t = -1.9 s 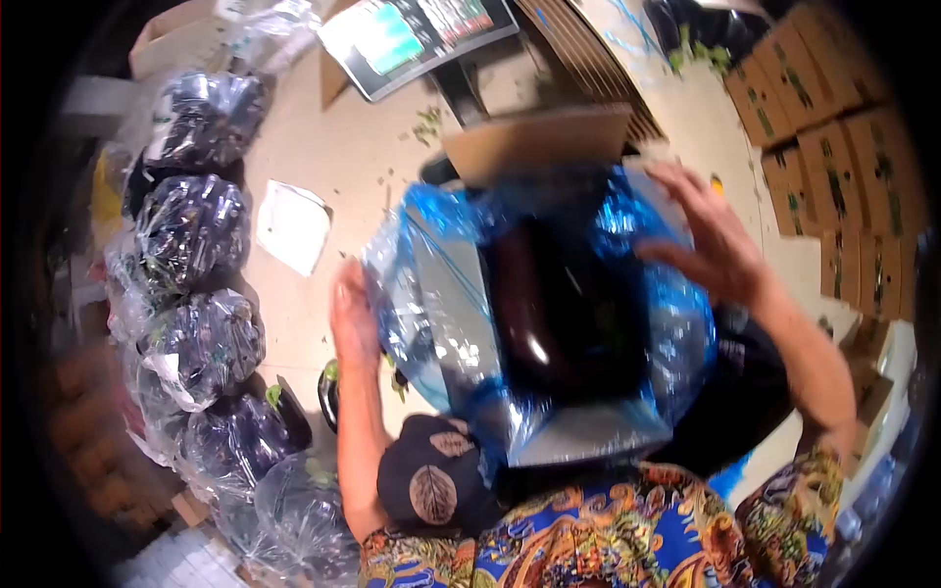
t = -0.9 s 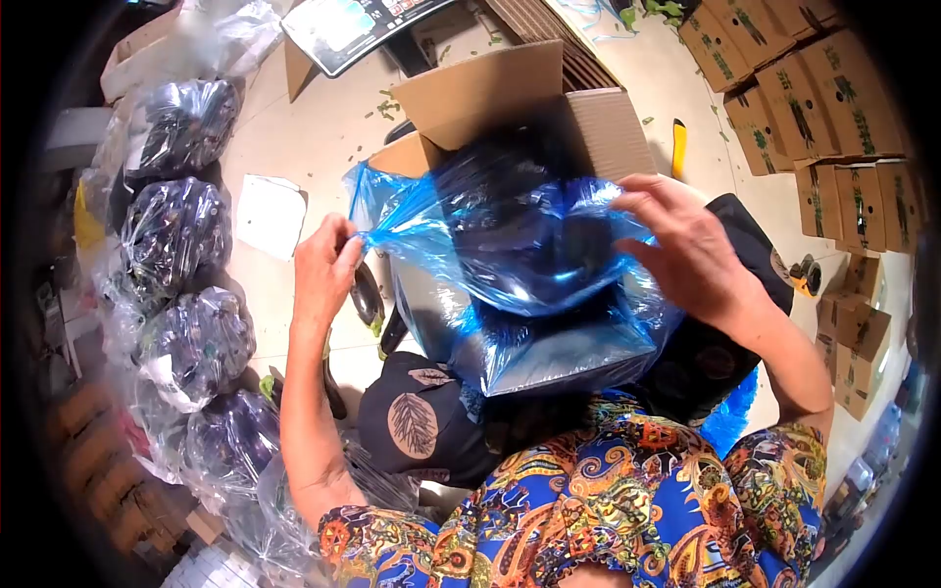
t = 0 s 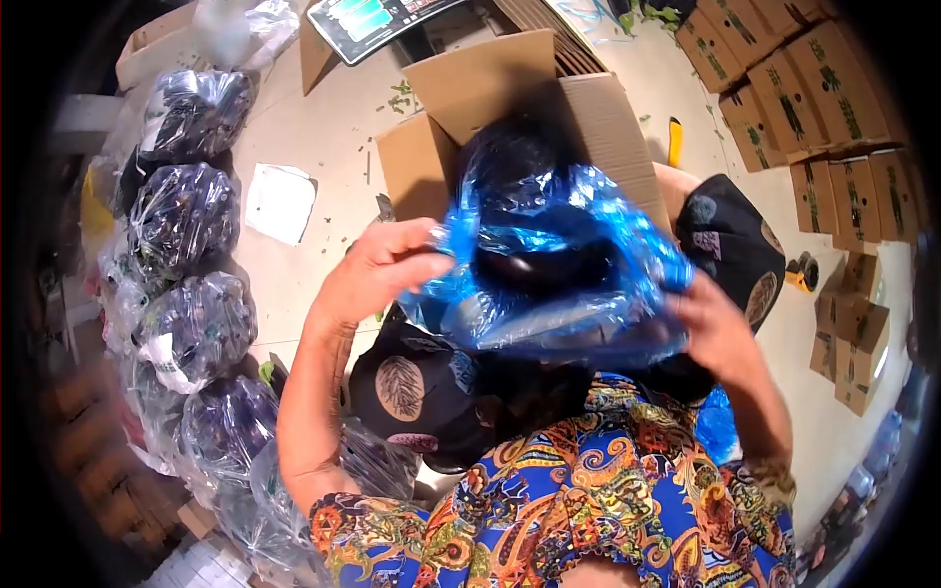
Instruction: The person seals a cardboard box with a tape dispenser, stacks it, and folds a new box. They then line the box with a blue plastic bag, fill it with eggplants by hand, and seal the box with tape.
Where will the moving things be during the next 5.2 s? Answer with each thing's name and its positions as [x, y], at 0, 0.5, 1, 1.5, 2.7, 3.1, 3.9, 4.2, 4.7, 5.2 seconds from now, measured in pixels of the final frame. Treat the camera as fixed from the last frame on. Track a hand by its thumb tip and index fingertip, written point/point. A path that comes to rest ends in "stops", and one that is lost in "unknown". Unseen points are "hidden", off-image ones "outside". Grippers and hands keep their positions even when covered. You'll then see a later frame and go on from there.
cardboard box with green print: [518, 198] [518, 198] [518, 198] [518, 198] [518, 198] [518, 198] [529, 210] [520, 210] [503, 212] [497, 210]
blue plastic liner bag: [544, 257] [547, 249] [523, 212] [545, 225] [536, 211] [531, 156] [581, 202] stops
left hand: [440, 262]/[448, 254] [456, 330]/[480, 311] [455, 238]/[471, 232] [495, 214]/[526, 205] [570, 192]/[571, 180] [551, 259]/[589, 234] [527, 198]/[507, 141] [543, 228]/[508, 143] [524, 248]/[512, 149] [416, 129]/[394, 100]
right hand: [654, 293]/[637, 287] [582, 296]/[557, 208] [475, 276]/[467, 267] [512, 243]/[520, 244] [502, 182]/[491, 178] [521, 223]/[531, 221] [580, 332]/[562, 293] [573, 279]/[572, 249] [593, 233]/[591, 183] [544, 246]/[530, 205]

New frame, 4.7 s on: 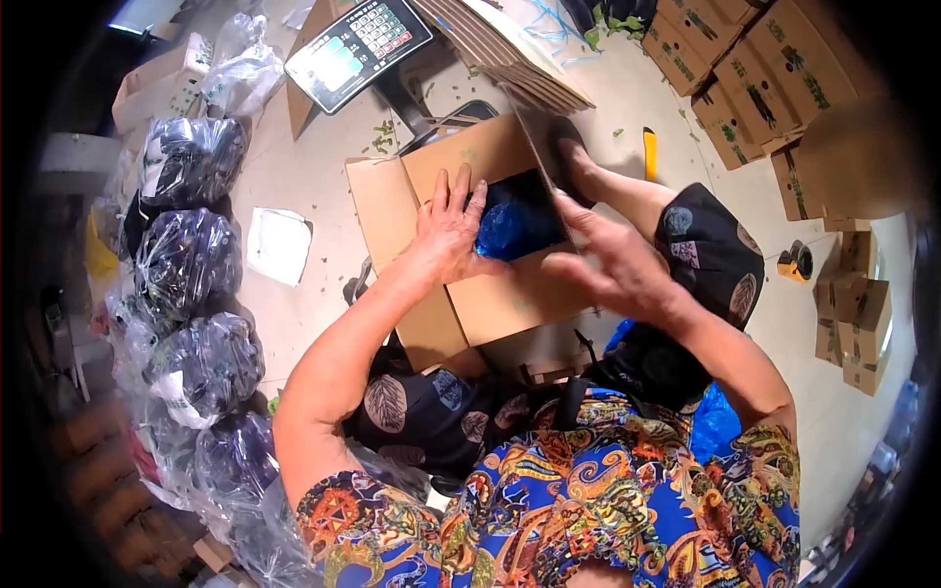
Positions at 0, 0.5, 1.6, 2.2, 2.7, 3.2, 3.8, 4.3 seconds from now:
cardboard box with green print: [478, 243] [471, 241] [510, 224] [501, 217] [506, 218] [499, 227] stops
yellow tape dispenser: [701, 244] [701, 244] [701, 244] [701, 244] [678, 254] [646, 163] [526, 177] [489, 197]
left hand: [500, 274]/[481, 182] [387, 175]/[367, 148] [487, 155]/[459, 116] [477, 144]/[462, 128] [479, 139]/[464, 125] [566, 98]/[569, 119] [457, 157]/[472, 173] [357, 240]/[368, 259]
right hand: [554, 253]/[550, 206] [517, 270]/[500, 233] [494, 163]/[506, 113] [668, 168]/[673, 155] [692, 262]/[693, 247] [641, 209]/[654, 165] [551, 213]/[551, 152] [531, 207]/[521, 168]

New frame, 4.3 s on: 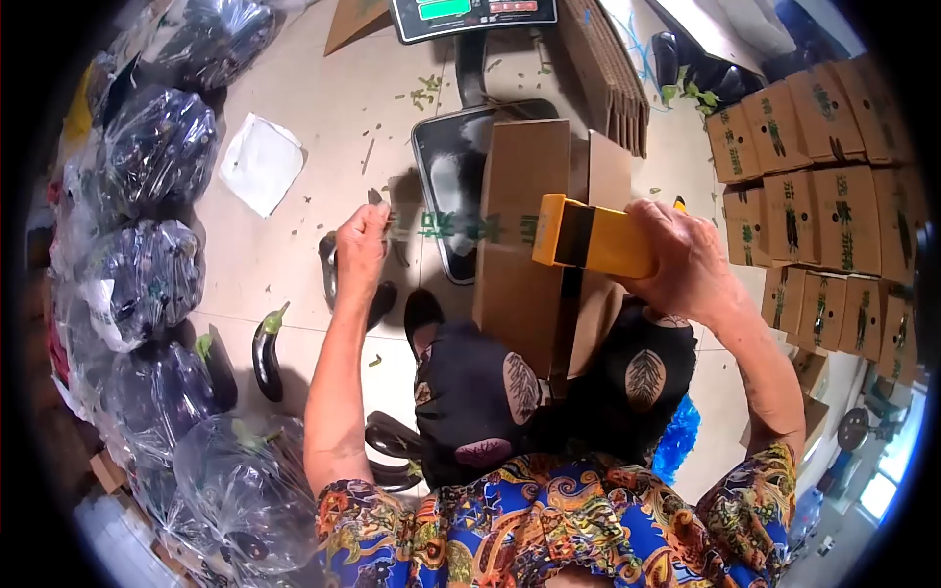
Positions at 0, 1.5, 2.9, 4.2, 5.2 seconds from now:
cardboard box with green print: [547, 250] [547, 252] [522, 251] [496, 239] [483, 229]
yellow tape dispenser: [595, 240] [624, 223] [628, 226] [625, 261] [498, 177]
left hand: [384, 204]/[386, 230] [579, 162]/[562, 133] [463, 198]/[487, 207] [448, 169]/[445, 185] [442, 147]/[439, 153]
right hand: [624, 266]/[638, 226] [620, 263]/[631, 219] [639, 269]/[651, 230] [618, 287]/[630, 254] [537, 202]/[534, 171]

